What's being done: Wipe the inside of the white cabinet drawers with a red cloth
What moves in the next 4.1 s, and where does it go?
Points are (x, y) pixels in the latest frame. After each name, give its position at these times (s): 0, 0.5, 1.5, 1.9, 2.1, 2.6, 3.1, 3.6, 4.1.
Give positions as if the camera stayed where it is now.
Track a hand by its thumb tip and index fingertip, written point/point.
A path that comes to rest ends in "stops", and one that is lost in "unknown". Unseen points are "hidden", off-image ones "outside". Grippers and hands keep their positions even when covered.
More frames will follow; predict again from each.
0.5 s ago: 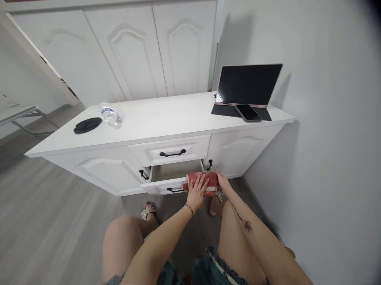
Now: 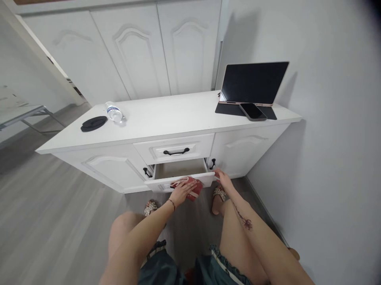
red cloth: (188, 188) (170, 187) hidden hidden (192, 188) (202, 182) (184, 182) (165, 182) (140, 186)
left hand: (185, 193)/(199, 186) (166, 193)/(180, 186) unknown

